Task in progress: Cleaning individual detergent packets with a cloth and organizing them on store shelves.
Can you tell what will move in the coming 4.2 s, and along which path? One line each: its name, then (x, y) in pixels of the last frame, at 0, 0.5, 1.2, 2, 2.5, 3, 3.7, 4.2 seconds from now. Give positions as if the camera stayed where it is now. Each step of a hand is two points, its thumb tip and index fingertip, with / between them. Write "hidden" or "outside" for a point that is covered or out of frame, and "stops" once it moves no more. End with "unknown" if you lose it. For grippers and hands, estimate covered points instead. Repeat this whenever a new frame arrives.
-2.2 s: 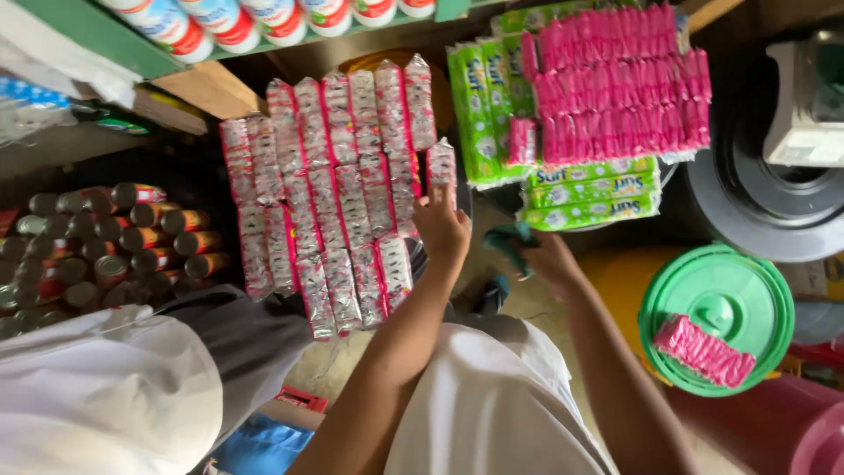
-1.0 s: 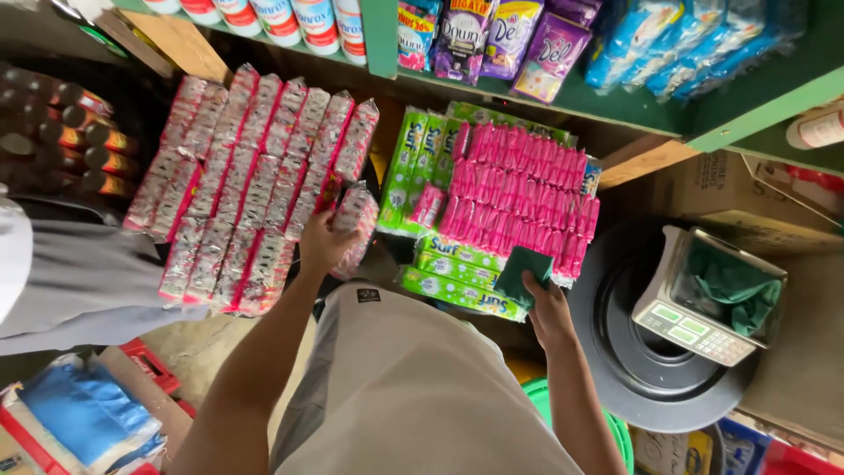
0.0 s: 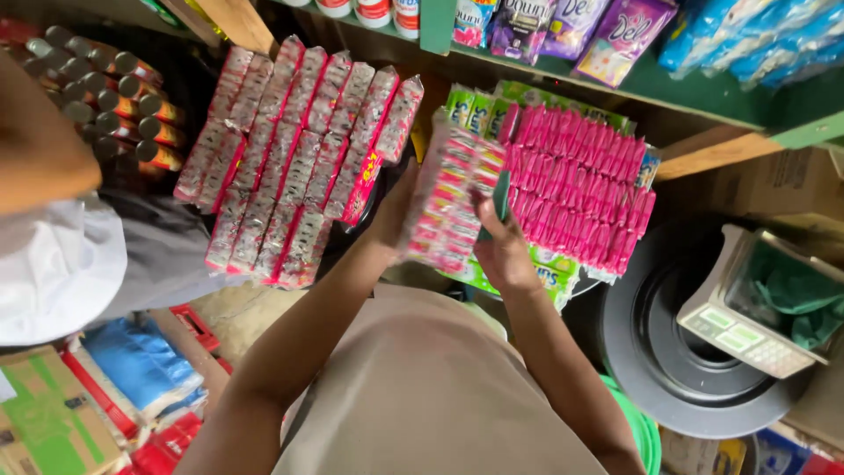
dark green wiping cloth: (498, 201) (452, 131) (344, 171) (530, 192) (512, 272) (447, 246) (337, 208) (539, 277)
pink Speed detergent multipack: (451, 198) (381, 156) (410, 131) (536, 183) (545, 204) (472, 226) (396, 171) (410, 256)
left hand: (411, 162)/(459, 168) (353, 118)/(415, 129) (376, 107)/(415, 102) (501, 154)/(531, 156) (509, 182)/(545, 192) (440, 222)/(468, 229) (375, 149)/(408, 155) (398, 213)/(459, 233)
right hand: (487, 205)/(473, 183) (435, 169)/(436, 147) (364, 207)/(340, 166) (561, 227)/(557, 174) (545, 311)/(524, 260) (456, 275)/(449, 238) (357, 238)/(341, 194) (515, 304)/(535, 277)

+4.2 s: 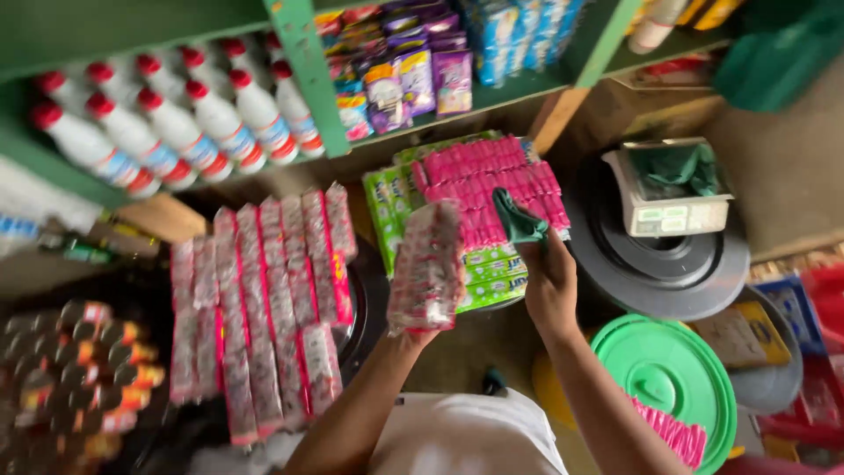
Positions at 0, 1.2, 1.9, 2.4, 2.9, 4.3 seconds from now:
dark green wiping cloth: (518, 219) (459, 284) (374, 234) (408, 231) (387, 295) (420, 245)
pink Speed detergent multipack: (427, 267) (455, 317) (367, 252) (390, 268) (379, 278) (424, 292)
left hand: (397, 245)/(449, 225) (415, 286)/(444, 269) (342, 232)/(371, 192) (383, 238)/(403, 211) (338, 291)/(369, 250) (390, 294)/(415, 266)
right hand: (518, 249)/(516, 221) (506, 293)/(481, 295) (427, 263)/(390, 233) (441, 249)/(405, 233) (451, 287)/(392, 280) (458, 252)/(422, 234)

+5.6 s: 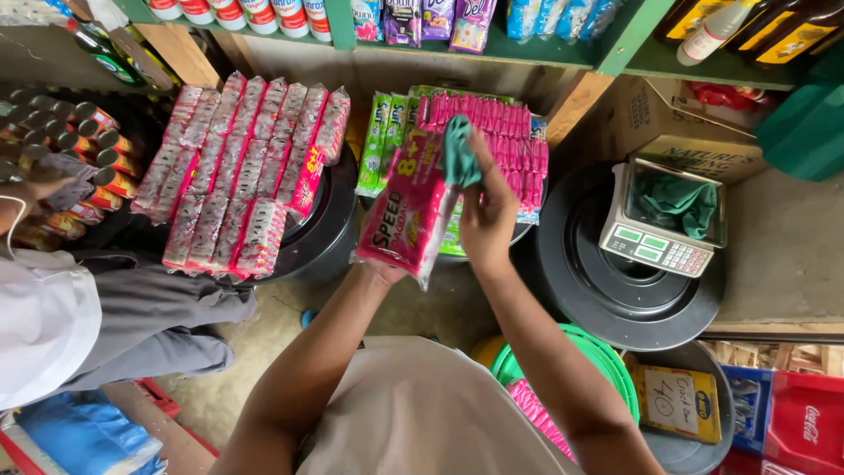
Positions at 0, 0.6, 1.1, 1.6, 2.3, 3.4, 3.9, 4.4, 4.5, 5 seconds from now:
dark green wiping cloth: (459, 153) (425, 198) (347, 208) (359, 220) (429, 142) (322, 172) (335, 192) (446, 152) (467, 126) (442, 147)
pink Speed detergent multipack: (409, 206) (345, 177) (325, 180) (326, 178) (329, 199) (265, 205) (259, 208) (250, 196) (250, 196) (228, 160)
left hand: (385, 190)/(426, 168) (306, 165)/(363, 147) (297, 162)/(336, 155) (295, 164)/(326, 154) (313, 197)/(339, 175) (259, 220)/(279, 170) (257, 221)/(274, 175) (231, 204)/(255, 164) (225, 197)/(251, 168) (178, 139)/(246, 126)
right hand: (469, 186)/(471, 138) (425, 210)/(425, 181) (350, 226)/(317, 204) (367, 244)/(333, 219) (415, 153)/(421, 127) (302, 166)/(292, 144) (317, 184)/(300, 166) (427, 152)/(431, 138) (446, 130)/(450, 106) (356, 257)/(355, 242)

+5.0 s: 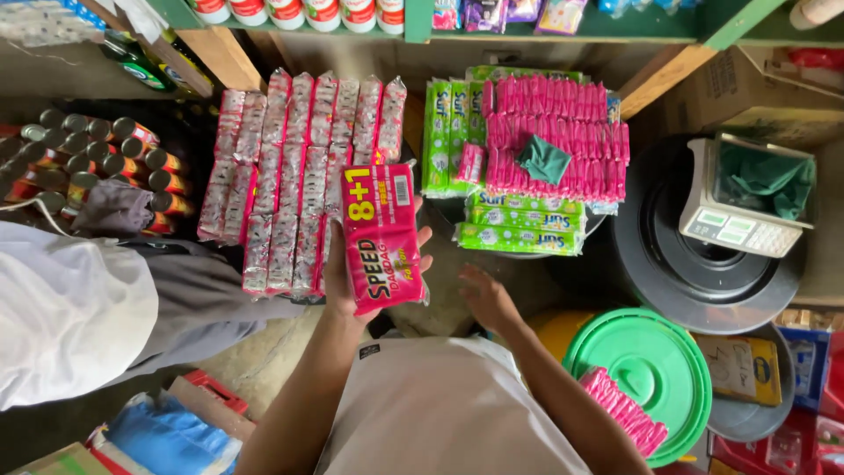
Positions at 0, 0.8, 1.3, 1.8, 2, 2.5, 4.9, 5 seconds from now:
pink Speed detergent multipack: (381, 236) (365, 236) (379, 233) (430, 242) (440, 236) (442, 135) hidden hidden
left hand: (329, 220)/(392, 192) (332, 224)/(375, 217) (356, 214)/(391, 219) (392, 214)/(426, 243) (400, 217)/(431, 236) (416, 156)/(396, 137) outside unknown
right hand: (464, 292)/(461, 274) (364, 275)/(366, 222) (371, 252)/(380, 204) (421, 256)/(435, 217) (438, 250)/(449, 216) (455, 173)/(458, 115) outside (444, 57)/(427, 30)

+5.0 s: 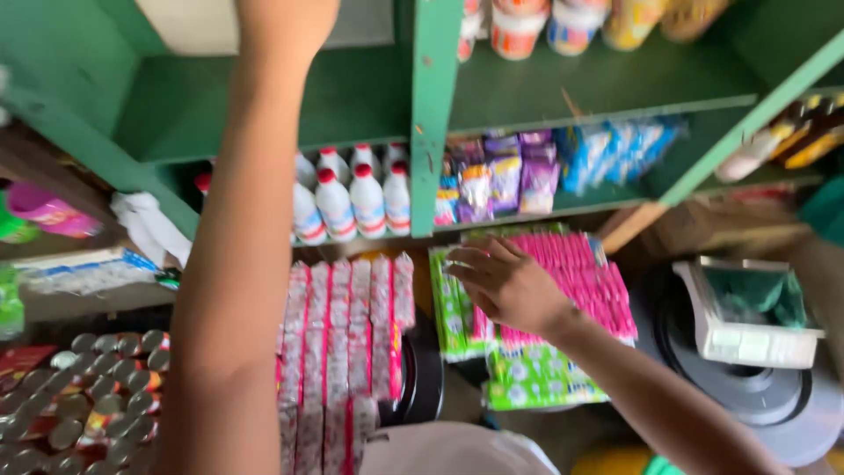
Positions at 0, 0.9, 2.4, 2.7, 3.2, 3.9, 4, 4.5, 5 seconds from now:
dark green wiping cloth: (554, 312) (539, 305) (616, 387) (631, 374) (618, 344) (604, 293) (586, 319) (577, 298) (581, 285)
pink Speed detergent multipack: (386, 359) (386, 359) (397, 349) (397, 362) (428, 396) (544, 332) (553, 335) (562, 357) (565, 346)
right hand: (471, 286)/(454, 270) (535, 324)/(543, 305) (631, 370)/(616, 374) (640, 357)/(626, 367) (629, 330)/(611, 328) (604, 315)/(608, 299) (599, 341)/(597, 316) (571, 314)/(575, 302) (568, 298)/(572, 290)

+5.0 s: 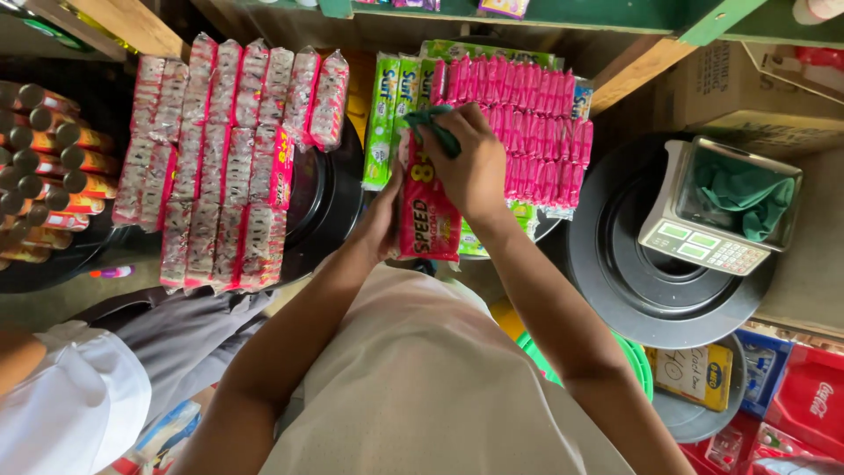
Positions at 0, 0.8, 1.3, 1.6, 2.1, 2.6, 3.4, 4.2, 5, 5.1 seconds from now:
dark green wiping cloth: (434, 128) (388, 224) (403, 139) (427, 129) (423, 149) (428, 166) (447, 112) (455, 122) (399, 215) (395, 215)
pink Speed detergent multipack: (430, 197) (422, 188) (408, 188) (399, 163) (393, 152) (417, 147) (420, 189) (408, 159) (433, 154) (431, 156)
left hand: (392, 165)/(433, 167) (371, 157)/(424, 154) (365, 145)/(416, 149) (343, 126)/(413, 137) (362, 108)/(420, 110) (386, 108)/(442, 119) (393, 142)/(440, 161) (400, 127)/(444, 134) (382, 129)/(438, 140) (376, 127)/(440, 133)
right hand: (416, 142)/(428, 132) (387, 239)/(393, 225) (403, 153)/(420, 146) (411, 159)/(427, 149) (409, 177)/(426, 162) (420, 187)/(437, 175) (427, 133)/(450, 129) (442, 141)/(465, 139) (399, 231)/(418, 216) (396, 238)/(406, 223)

